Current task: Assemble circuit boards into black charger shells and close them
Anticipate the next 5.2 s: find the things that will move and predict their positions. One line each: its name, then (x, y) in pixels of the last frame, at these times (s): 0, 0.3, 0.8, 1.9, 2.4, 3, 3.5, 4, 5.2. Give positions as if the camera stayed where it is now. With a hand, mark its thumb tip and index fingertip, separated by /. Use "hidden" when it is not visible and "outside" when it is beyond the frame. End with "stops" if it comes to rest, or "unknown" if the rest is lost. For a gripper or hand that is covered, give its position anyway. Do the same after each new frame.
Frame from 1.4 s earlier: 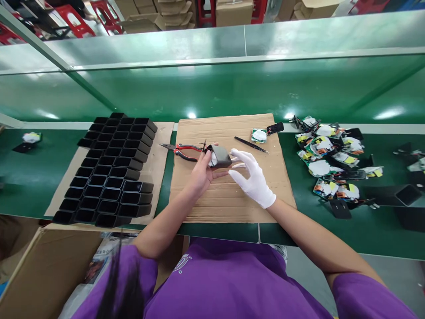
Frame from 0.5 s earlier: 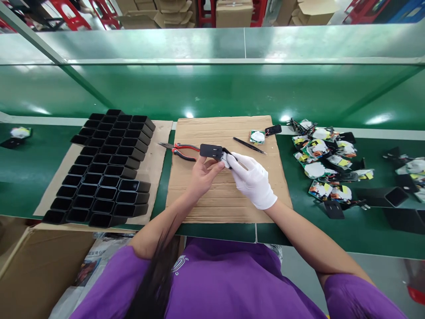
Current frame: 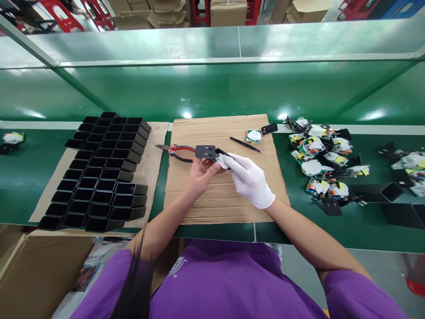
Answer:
black charger shell with circuit board and plug cap: (220, 159) (228, 164) (230, 164) (233, 167) (233, 166) (229, 165) stops
left hand: (219, 163)/(214, 152) (221, 164)/(221, 159) (224, 169)/(224, 158) (226, 173)/(225, 157) (225, 169)/(225, 153) (223, 167)/(224, 149) (223, 163)/(222, 145) (221, 166)/(222, 144) (227, 169)/(227, 151)
right hand: (235, 169)/(221, 156) (221, 176)/(225, 148) (231, 165)/(223, 153) (227, 169)/(228, 160) (231, 167)/(227, 155) (223, 169)/(219, 152) (223, 167)/(219, 150) (233, 162)/(220, 150) (222, 170)/(218, 153)

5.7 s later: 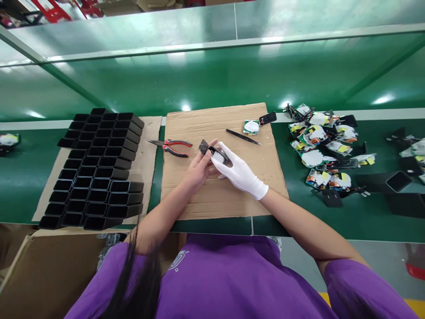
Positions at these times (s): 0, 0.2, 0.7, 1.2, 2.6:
black charger shell with circuit board and plug cap: (218, 157) (218, 156) (219, 155) (204, 162) (218, 175)
left hand: (211, 149)/(218, 140) (210, 148)/(216, 142) (221, 162)/(220, 144) (204, 150)/(207, 150) (241, 178)/(229, 180)
right hand: (213, 160)/(215, 141) (214, 159)/(214, 143) (217, 157)/(214, 146) (229, 148)/(234, 148) (219, 157)/(234, 165)

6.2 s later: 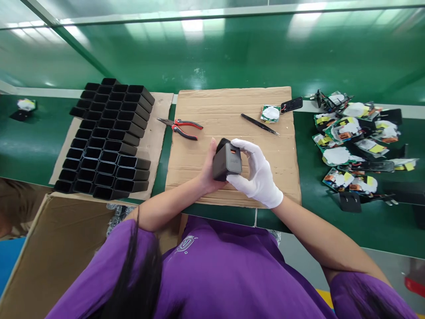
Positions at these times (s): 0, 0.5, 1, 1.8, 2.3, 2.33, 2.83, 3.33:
black charger shell with circuit board and plug cap: (227, 160) (227, 158) (233, 145) (232, 145) (228, 143) (228, 143) (242, 65) (229, 63)
right hand: (226, 175)/(231, 143) (221, 169)/(223, 143) (227, 163)/(236, 131) (227, 159)/(236, 130) (232, 156)/(232, 128) (231, 155)/(232, 129) (239, 75)/(243, 61) (258, 102)/(258, 94)

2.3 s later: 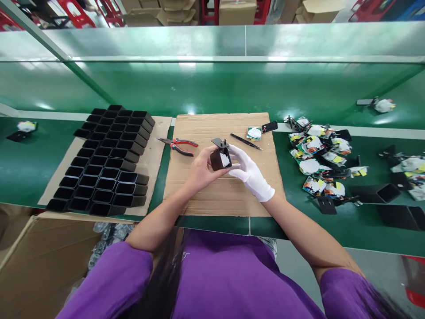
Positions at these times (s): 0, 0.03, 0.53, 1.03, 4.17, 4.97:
black charger shell with circuit board and plug cap: (220, 158) (221, 158) (229, 98) (218, 96) (161, 80) (249, 170)
white-topped circuit board with wired black plug cap: (383, 105) (383, 105) (383, 105) (383, 105) (238, 180) (238, 181)
left hand: (229, 168)/(219, 148) (228, 168)/(220, 148) (218, 157)/(216, 143) (220, 162)/(225, 155) (179, 71)/(172, 63) (245, 182)/(255, 168)
right hand: (224, 169)/(223, 145) (224, 168)/(223, 146) (227, 105)/(229, 96) (244, 125)/(243, 119) (231, 175)/(228, 164) (270, 169)/(267, 162)

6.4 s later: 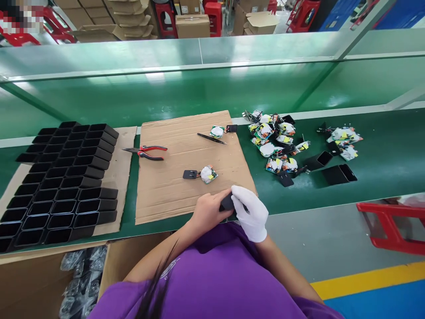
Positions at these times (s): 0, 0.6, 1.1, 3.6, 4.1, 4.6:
black charger shell with circuit board and plug cap: (228, 203) (234, 203) (242, 202) (245, 197) (236, 192) (228, 194)
left hand: (228, 207)/(232, 190) (233, 205)/(237, 187) (240, 206)/(241, 185) (258, 206)/(250, 176) (247, 204)/(239, 175) (229, 206)/(230, 182)
right hand: (235, 196)/(228, 189) (242, 199)/(234, 194) (247, 195)/(238, 187) unknown

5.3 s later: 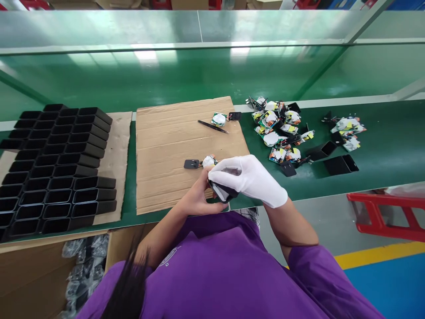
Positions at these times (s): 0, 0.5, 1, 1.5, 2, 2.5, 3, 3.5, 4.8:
black charger shell with circuit board and plug cap: (223, 189) (197, 184) (198, 177) (201, 178) (200, 178) (201, 178) (200, 177) (194, 170) (172, 79)
left hand: (227, 202)/(223, 175) (202, 203)/(207, 174) (200, 195)/(205, 169) (200, 192)/(205, 172) (203, 192)/(206, 171) (201, 192)/(204, 173) (201, 193)/(206, 172) (196, 185)/(197, 147) (188, 163)/(189, 154)
right hand: (209, 173)/(210, 182) (204, 193)/(192, 173) (194, 184)/(185, 168) (197, 181)/(187, 170) (199, 182)/(189, 170) (195, 180)/(191, 171) (195, 176)/(193, 170) (193, 186)/(184, 159) (210, 142)/(202, 127)

